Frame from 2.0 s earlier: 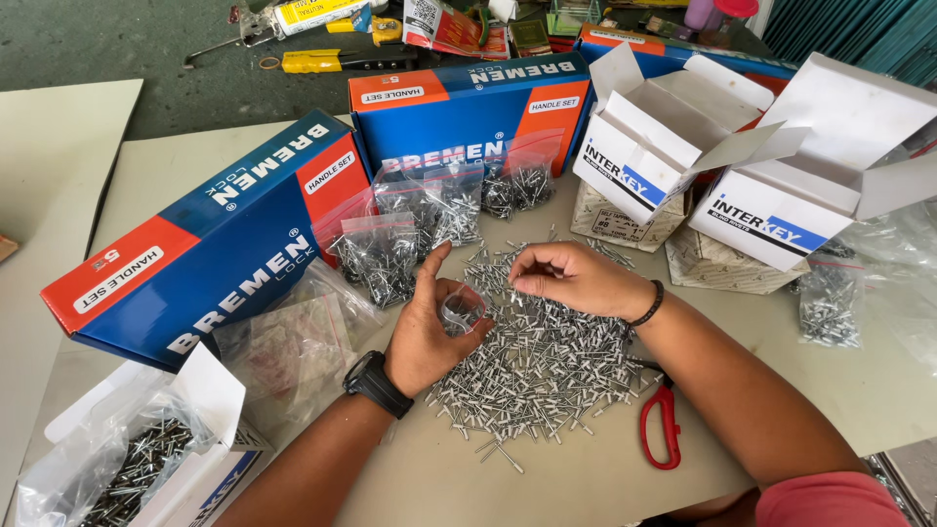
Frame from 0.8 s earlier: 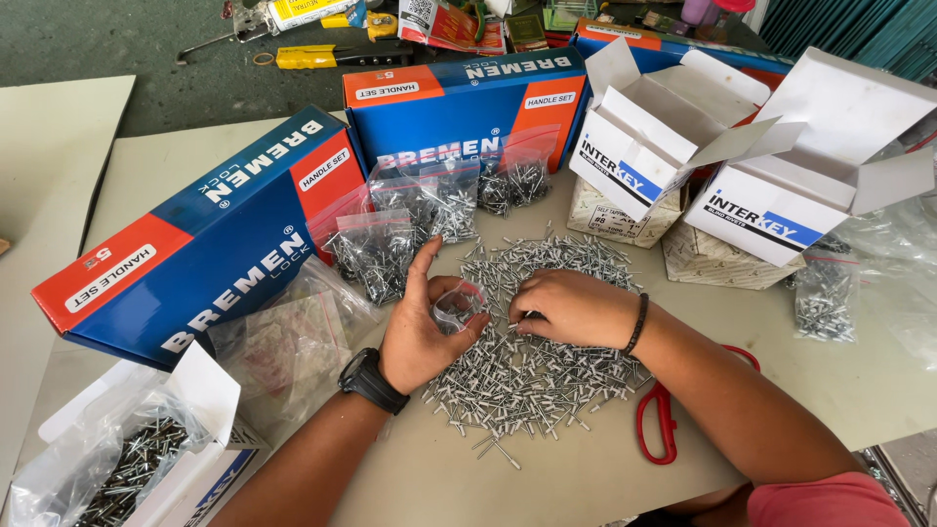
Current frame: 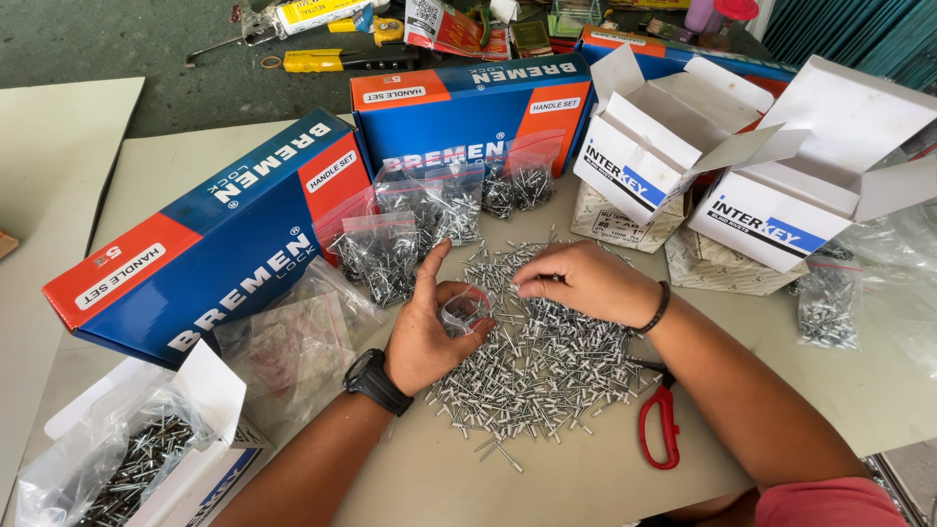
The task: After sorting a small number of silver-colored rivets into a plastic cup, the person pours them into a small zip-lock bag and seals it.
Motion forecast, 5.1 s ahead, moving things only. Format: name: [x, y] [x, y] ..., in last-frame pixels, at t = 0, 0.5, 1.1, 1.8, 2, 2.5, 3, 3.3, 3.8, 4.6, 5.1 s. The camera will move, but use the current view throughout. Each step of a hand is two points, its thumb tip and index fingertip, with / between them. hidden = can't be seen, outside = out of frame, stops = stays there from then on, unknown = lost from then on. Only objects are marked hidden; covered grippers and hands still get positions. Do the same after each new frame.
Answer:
pinch of silver rivets: [515, 287] [530, 290] [547, 295] [486, 278] hidden hidden hidden hidden hidden hidden hidden
right hand: [519, 285]/[510, 286] [529, 302]/[528, 274] [555, 298]/[551, 293] [501, 273]/[491, 267] [500, 276]/[492, 270] [523, 298]/[515, 297] [520, 261]/[505, 251] [500, 286]/[486, 275] [516, 301]/[509, 297] [529, 259]/[520, 257] [501, 295]/[495, 285]

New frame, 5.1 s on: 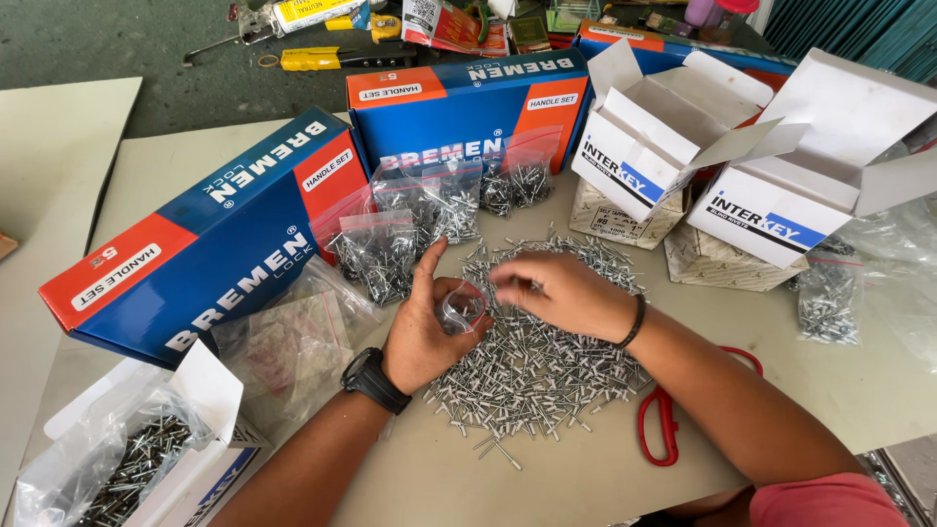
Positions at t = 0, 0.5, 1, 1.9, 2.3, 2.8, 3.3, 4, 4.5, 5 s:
right hand: [498, 293]/[492, 283] [516, 296]/[509, 296] [478, 292]/[467, 275] [520, 294]/[506, 292] [521, 293]/[512, 292] [536, 277]/[532, 284] [531, 279]/[522, 277] [501, 284]/[490, 277] [508, 317]/[516, 311] [525, 246]/[518, 205]

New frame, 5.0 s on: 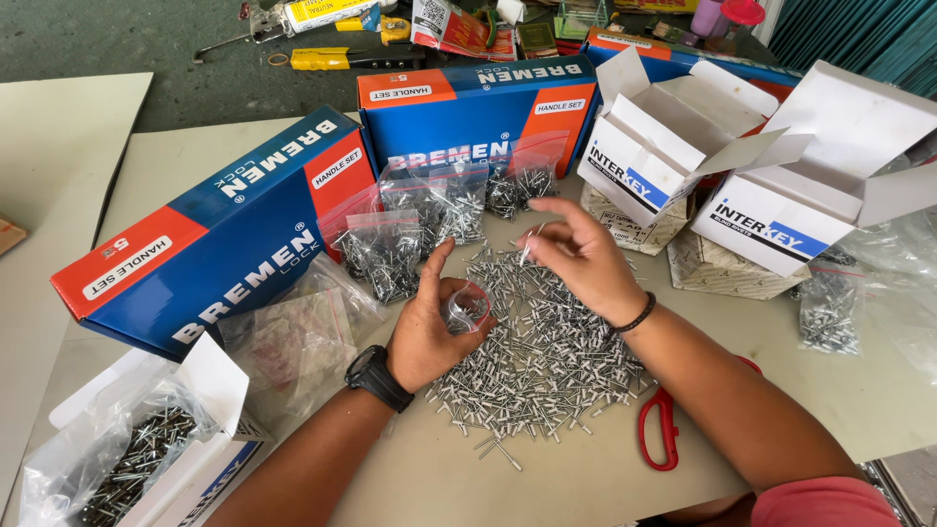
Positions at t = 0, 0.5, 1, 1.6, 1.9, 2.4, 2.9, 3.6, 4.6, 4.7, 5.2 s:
pinch of silver rivets: [529, 246] [527, 275] [525, 304] [519, 297] [516, 294] [522, 265] [513, 256] [508, 256] hidden hidden hidden
left hand: [494, 320]/[452, 237] [492, 322]/[451, 240] [493, 323]/[452, 241] [495, 321]/[452, 238] [493, 322]/[452, 239] [493, 323]/[452, 240] [494, 322]/[453, 238] [496, 323]/[453, 239] [496, 320]/[445, 237] [499, 322]/[449, 244] [494, 322]/[464, 290]
right hand: [531, 249]/[526, 207] [528, 304]/[525, 273] [522, 294]/[520, 294] [522, 309]/[510, 300] [531, 291]/[515, 288] [527, 260]/[522, 254] [522, 249]/[521, 239] [520, 252]/[518, 243] [586, 312]/[583, 277] [594, 302]/[588, 301] [591, 272]/[586, 258]

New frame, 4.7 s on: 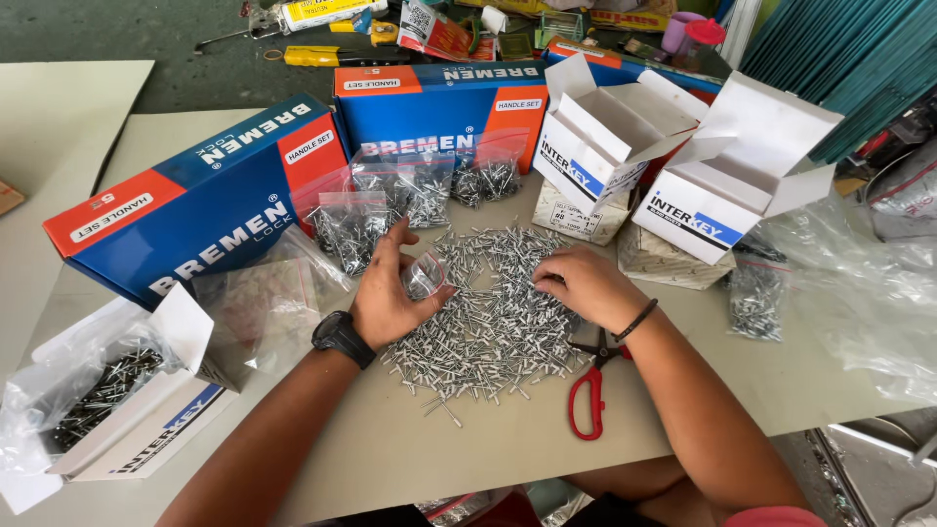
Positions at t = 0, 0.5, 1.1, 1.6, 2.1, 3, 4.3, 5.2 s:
small clear zip-lock bag: [425, 275] [425, 278] [408, 281] [407, 273] [404, 278] [407, 282] stops
left hand: [449, 292]/[407, 220] [446, 294]/[420, 264] [432, 295]/[407, 269] [427, 295]/[408, 245] [429, 300]/[411, 242] [431, 304]/[409, 236] [428, 300]/[397, 224] [430, 302]/[399, 221]
right hand: [537, 279]/[533, 279] [534, 251]/[530, 239] [539, 276]/[538, 276] [473, 222]/[473, 211] [445, 310]/[450, 299] [445, 250]/[437, 249] [465, 234]/[458, 225] [492, 236]/[480, 230]

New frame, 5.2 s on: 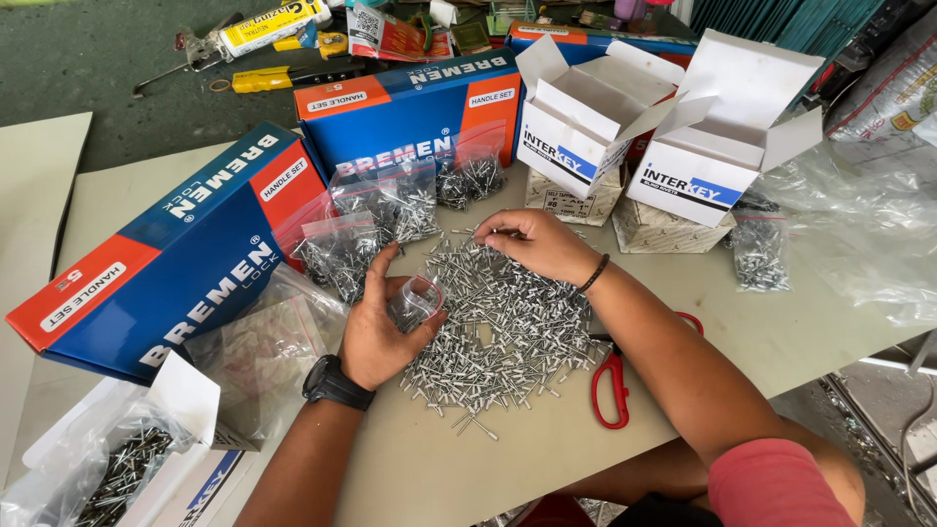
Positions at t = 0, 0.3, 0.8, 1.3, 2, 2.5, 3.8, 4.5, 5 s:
left hand: [441, 318]/[394, 240] [440, 319]/[390, 241] [438, 318]/[384, 239] [435, 317]/[381, 239] [436, 318]/[381, 239] [434, 318]/[380, 238] [443, 319]/[393, 240] [442, 321]/[384, 240] [438, 321]/[419, 288]
right hand: [490, 239]/[477, 234] [472, 243]/[459, 231] [453, 251]/[434, 235] [466, 284]/[471, 285] [454, 255]/[437, 249] [466, 291]/[467, 283] [442, 281]/[417, 269] [578, 320]/[579, 313] [542, 262]/[535, 257]

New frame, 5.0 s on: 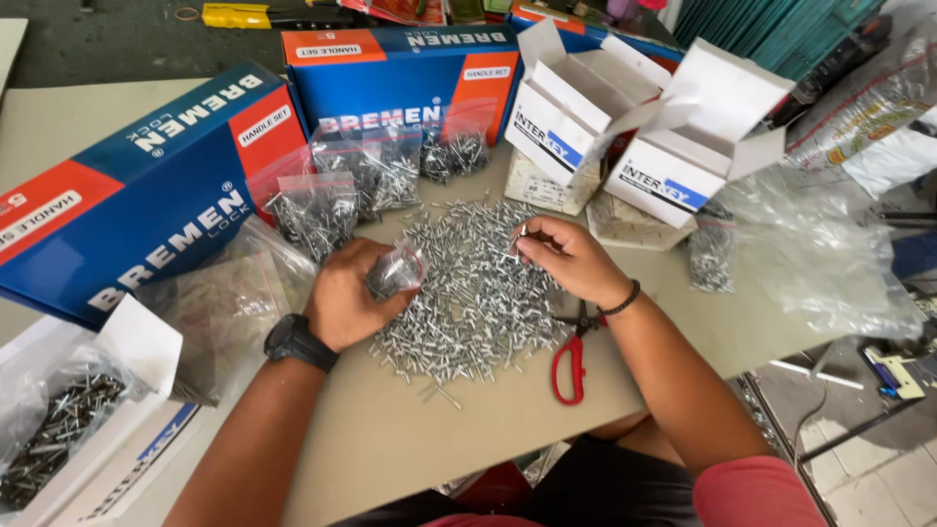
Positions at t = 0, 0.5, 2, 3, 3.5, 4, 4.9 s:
pinch of silver rivets: [518, 243] [477, 233] [459, 206] [468, 189] [459, 220] [451, 247] [478, 225]
right hand: [522, 242]/[516, 237] [479, 236]/[474, 226] [477, 206]/[467, 194] [476, 191]/[460, 183] [443, 280]/[442, 263] [459, 245]/[450, 251] [489, 220]/[474, 219]

